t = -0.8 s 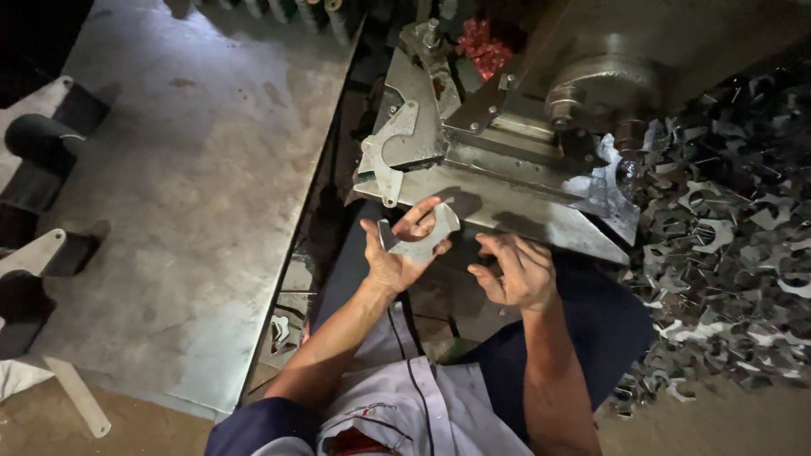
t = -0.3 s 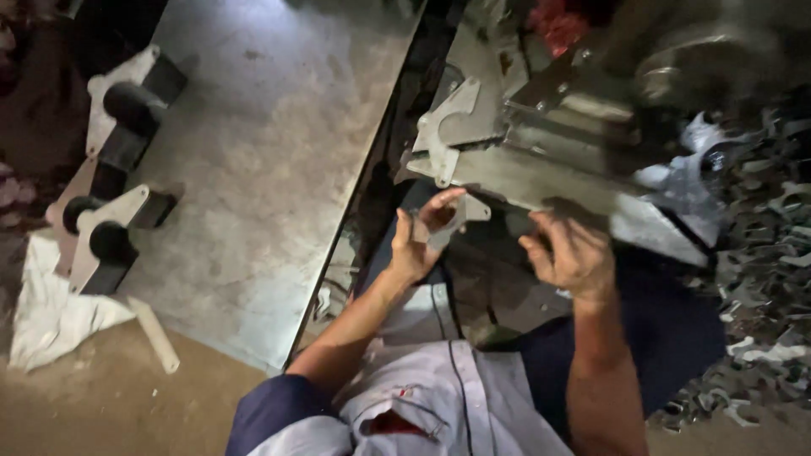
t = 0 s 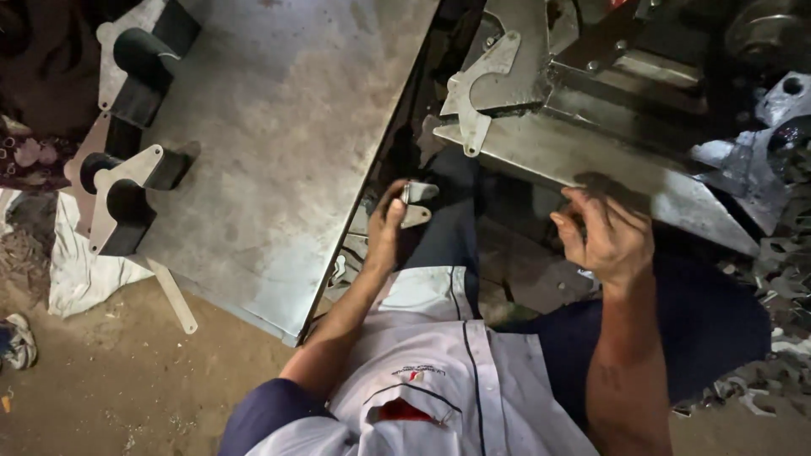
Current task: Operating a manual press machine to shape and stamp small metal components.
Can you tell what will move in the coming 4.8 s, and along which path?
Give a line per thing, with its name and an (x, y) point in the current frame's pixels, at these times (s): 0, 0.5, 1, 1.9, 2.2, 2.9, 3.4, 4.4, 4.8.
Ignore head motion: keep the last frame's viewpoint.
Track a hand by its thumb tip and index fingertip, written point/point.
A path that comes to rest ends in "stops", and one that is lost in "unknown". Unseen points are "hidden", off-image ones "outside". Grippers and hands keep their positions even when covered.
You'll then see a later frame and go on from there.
bent metal bracket: (414, 203) (388, 211) (369, 217) hidden hidden hidden hidden hidden hidden
flat notched metal plate: (465, 92) (465, 92) (465, 92) (523, 141) (609, 131) (583, 97) (619, 92) (716, 126) (786, 65)
left hand: (402, 205)/(410, 183) (371, 231)/(359, 228) (369, 222)/(361, 220) (462, 96)/(445, 90) (556, 127)/(543, 142) (543, 142)/(531, 148) (542, 141)/(532, 145) (561, 100)/(556, 103) (579, 144)/(583, 141)
right hand: (556, 207)/(571, 190) (537, 201)/(553, 191) (525, 204)/(541, 189) (536, 181)/(538, 180) (584, 171)/(550, 183) (594, 148)/(570, 167) (588, 142)/(565, 164) (682, 146)/(653, 113) (624, 140)/(612, 123)

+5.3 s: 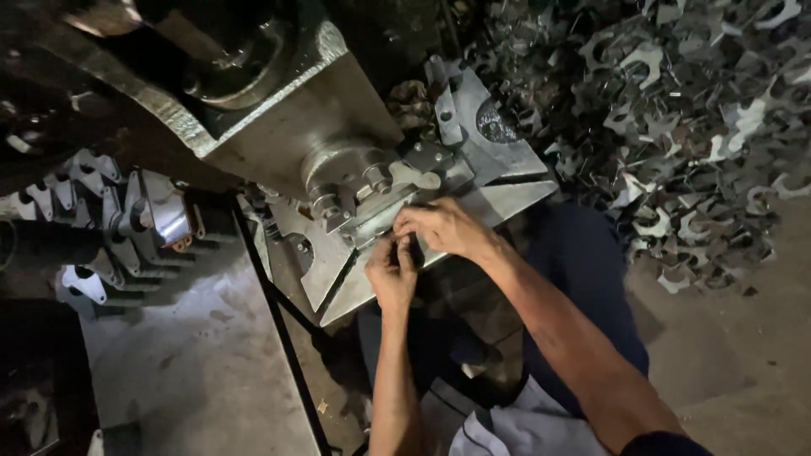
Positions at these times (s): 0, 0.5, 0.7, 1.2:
flat notched metal plate: (398, 193) (402, 184) (386, 221) (398, 227)
right hand: (420, 222)/(401, 221) (417, 218)/(401, 220) (401, 220)/(397, 195) (424, 212)/(425, 200)

